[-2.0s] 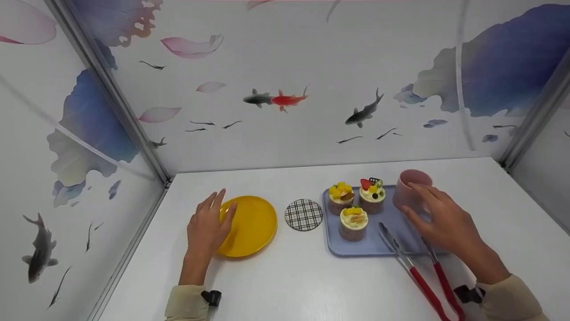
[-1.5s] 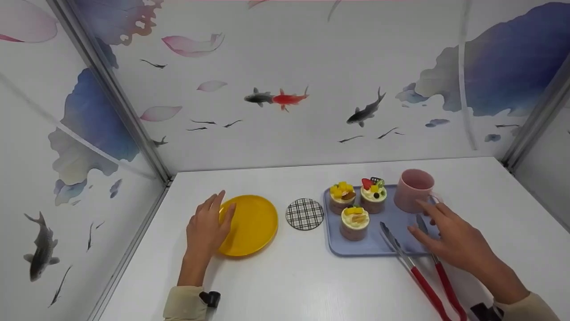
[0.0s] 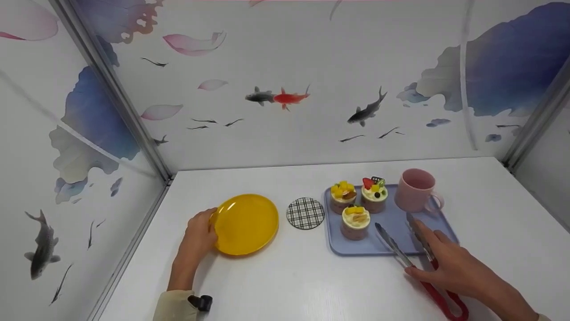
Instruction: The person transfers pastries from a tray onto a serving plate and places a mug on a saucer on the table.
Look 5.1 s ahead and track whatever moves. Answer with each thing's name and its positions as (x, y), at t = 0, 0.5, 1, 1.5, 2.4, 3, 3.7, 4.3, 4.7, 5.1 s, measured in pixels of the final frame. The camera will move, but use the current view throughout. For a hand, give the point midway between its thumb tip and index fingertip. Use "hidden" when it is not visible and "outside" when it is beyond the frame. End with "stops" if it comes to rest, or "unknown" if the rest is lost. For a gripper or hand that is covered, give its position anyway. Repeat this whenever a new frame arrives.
metal tongs with red handles: (421, 264) (421, 255) (424, 240) (418, 232) (415, 233) (406, 239) (399, 237) (393, 239) stops
right hand: (411, 246) (418, 248) (419, 240) (418, 230) (410, 231) (405, 244) (398, 242) (392, 244) stops

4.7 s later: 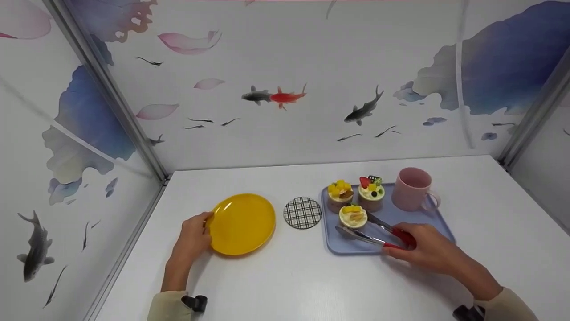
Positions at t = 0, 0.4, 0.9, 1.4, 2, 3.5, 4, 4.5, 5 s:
metal tongs with red handles: (388, 237) (386, 237) (386, 238) (386, 237) (381, 235) (345, 229) (328, 227) (314, 227) (306, 226)
cream cupcake with orange slice and wafer: (353, 221) (353, 221) (351, 221) (351, 220) (348, 216) (313, 211) (295, 212) (282, 212) (273, 214)
right hand: (388, 243) (385, 242) (385, 244) (385, 243) (383, 242) (348, 236) (331, 233) (318, 232) (309, 232)

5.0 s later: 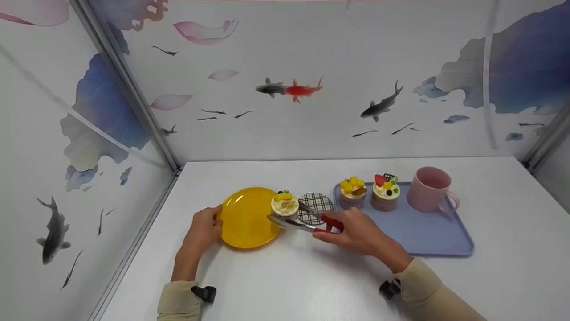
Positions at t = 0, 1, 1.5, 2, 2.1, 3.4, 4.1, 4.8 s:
metal tongs with red handles: (317, 223) (303, 219) (300, 218) (300, 219) (301, 218) (311, 215) (329, 215) (350, 217)
cream cupcake with orange slice and wafer: (284, 209) (273, 206) (270, 206) (269, 206) (265, 204) (245, 203) stops
right hand: (320, 229) (308, 229) (305, 228) (305, 228) (306, 227) (316, 224) (332, 223) (352, 225)

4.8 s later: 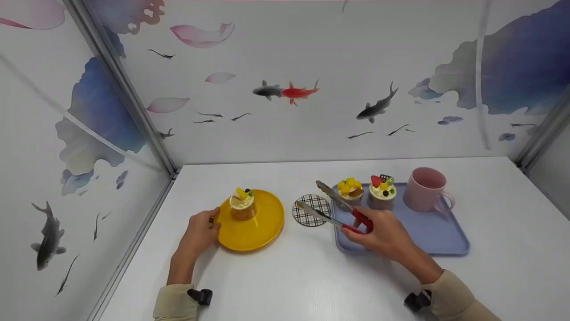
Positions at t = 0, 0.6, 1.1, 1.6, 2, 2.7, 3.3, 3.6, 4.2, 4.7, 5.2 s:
metal tongs with red handles: (347, 218) (362, 216) (371, 207) (375, 207) (375, 211) (372, 214) (372, 215) (372, 214) (372, 214) (370, 214) (364, 215)
right hand: (350, 226) (364, 222) (373, 216) (377, 218) (375, 220) (374, 222) (374, 223) (374, 222) (374, 222) (372, 221) (368, 223)

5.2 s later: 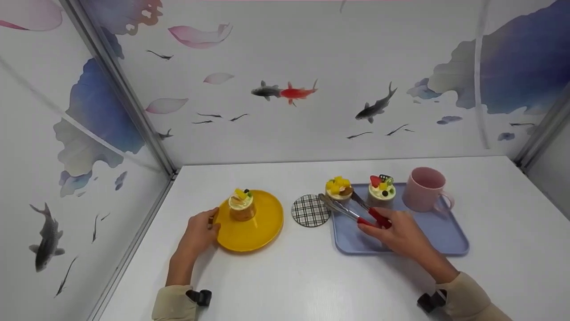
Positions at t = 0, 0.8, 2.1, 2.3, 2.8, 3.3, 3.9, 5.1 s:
metal tongs with red handles: (363, 215) (353, 217) (331, 221) (326, 221) (318, 221) (308, 222) (301, 222) (297, 237)
cupcake topped with yellow mango chunks: (338, 193) (327, 196) (304, 201) (300, 201) (290, 202) (282, 203) (273, 205) (253, 220)
right hand: (367, 223) (356, 228) (334, 230) (330, 232) (321, 230) (312, 231) (304, 231) (302, 249)

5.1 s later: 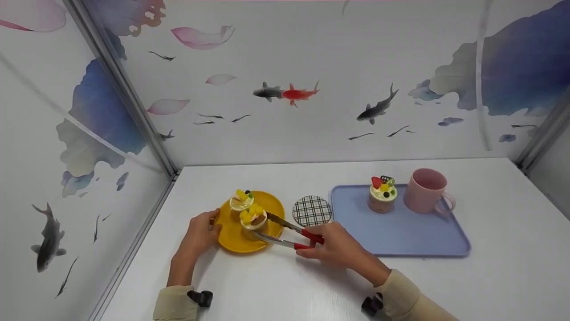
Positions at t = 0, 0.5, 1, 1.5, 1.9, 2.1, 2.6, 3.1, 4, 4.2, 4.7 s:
metal tongs with red handles: (298, 238) (301, 240) (308, 233) (317, 225) (328, 219) (335, 214) (355, 205) (375, 203) (397, 200) (399, 200) (403, 201)
cupcake topped with yellow mango chunks: (254, 221) (236, 225) stops
right hand: (304, 250) (305, 251) (312, 241) (322, 234) (331, 226) (339, 220) (358, 211) (377, 210) (400, 206) (402, 207) (406, 206)

